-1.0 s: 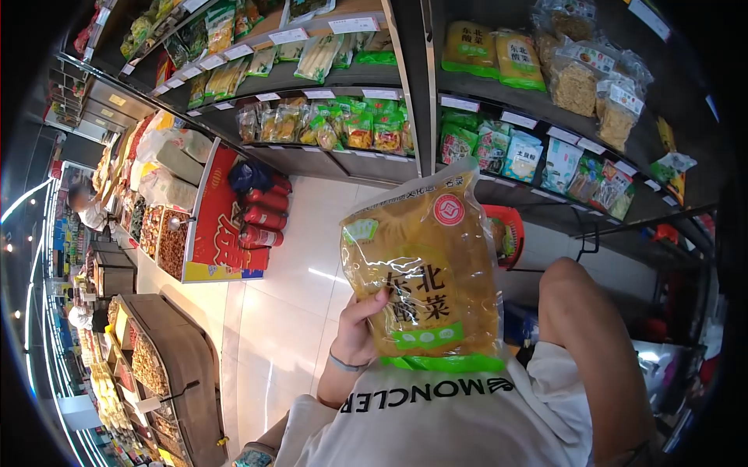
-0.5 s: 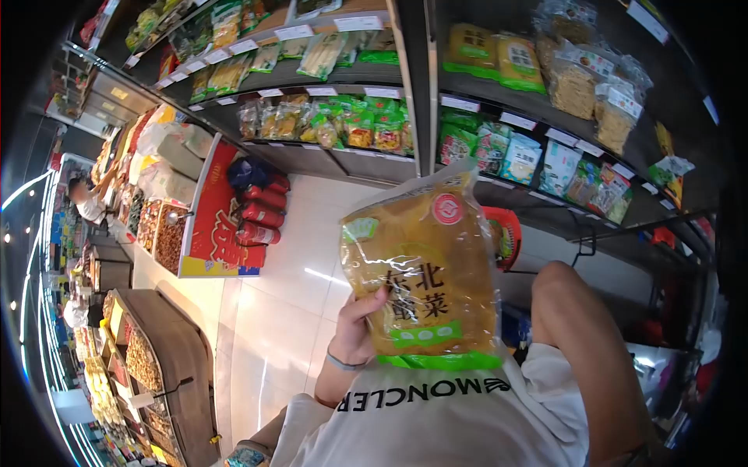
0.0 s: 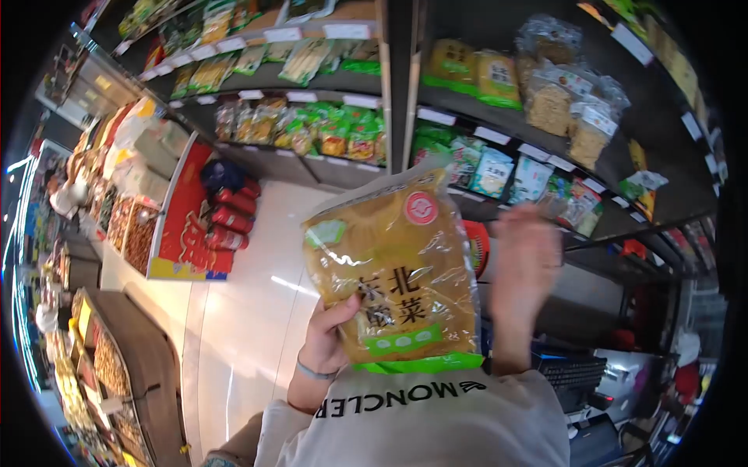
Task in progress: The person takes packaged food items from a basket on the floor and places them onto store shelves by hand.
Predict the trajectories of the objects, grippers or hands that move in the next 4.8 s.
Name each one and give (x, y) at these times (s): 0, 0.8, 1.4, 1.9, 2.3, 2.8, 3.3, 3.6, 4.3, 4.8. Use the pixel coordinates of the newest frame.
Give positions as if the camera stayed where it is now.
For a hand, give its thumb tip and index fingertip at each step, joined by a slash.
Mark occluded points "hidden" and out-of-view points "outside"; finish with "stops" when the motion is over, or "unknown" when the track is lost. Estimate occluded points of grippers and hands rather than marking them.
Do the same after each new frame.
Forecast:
dark yellow pickled cabbage pouch: (393, 271) (584, 219) (553, 206) (564, 181) (521, 182) (496, 186) (509, 55) (464, 53) (457, 61) (451, 62)
left hand: (351, 300)/(366, 268) (560, 218)/(553, 192) (490, 208)/(494, 205) (544, 168)/(517, 147) (460, 197)/(467, 205) (463, 172)/(472, 180) (488, 51)/(480, 46) (460, 79)/(455, 60) (459, 100)/(462, 77) (400, 315)/(394, 304)
right hand: (545, 244)/(538, 230) (574, 252)/(580, 210) (555, 220)/(561, 212) (552, 207)/(541, 194) (525, 207)/(543, 183) (495, 216)/(493, 205) (508, 81)/(514, 75) (468, 78)/(483, 61) (457, 84)/(461, 64) (449, 83)/(444, 68)

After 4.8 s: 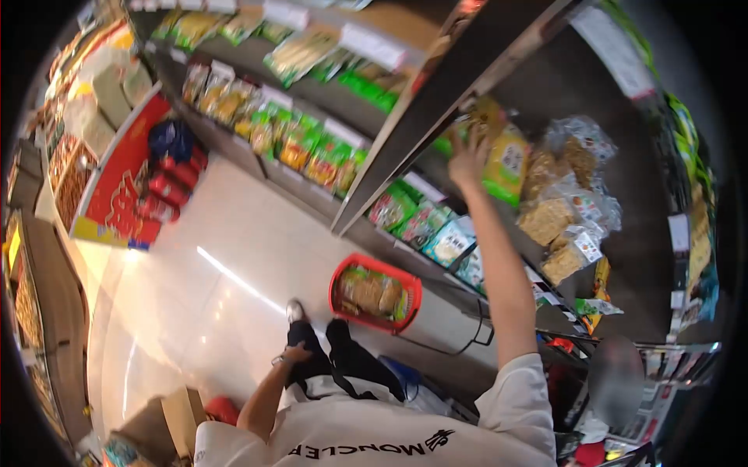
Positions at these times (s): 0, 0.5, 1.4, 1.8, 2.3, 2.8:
bright yellow pickled cabbage pouch with white label: hidden hidden (355, 289) (354, 280) (387, 325) (433, 372)
left hand: (315, 359)/(310, 344) (309, 359)/(286, 341) (300, 334)/(288, 325) (323, 334)/(313, 329) (375, 312)/(379, 302) (424, 385)/(411, 339)
right hand: (454, 149)/(457, 129) (371, 293)/(370, 288) (351, 276)/(356, 276) (364, 283)/(364, 285) (419, 355)/(410, 336) (433, 375)/(425, 347)

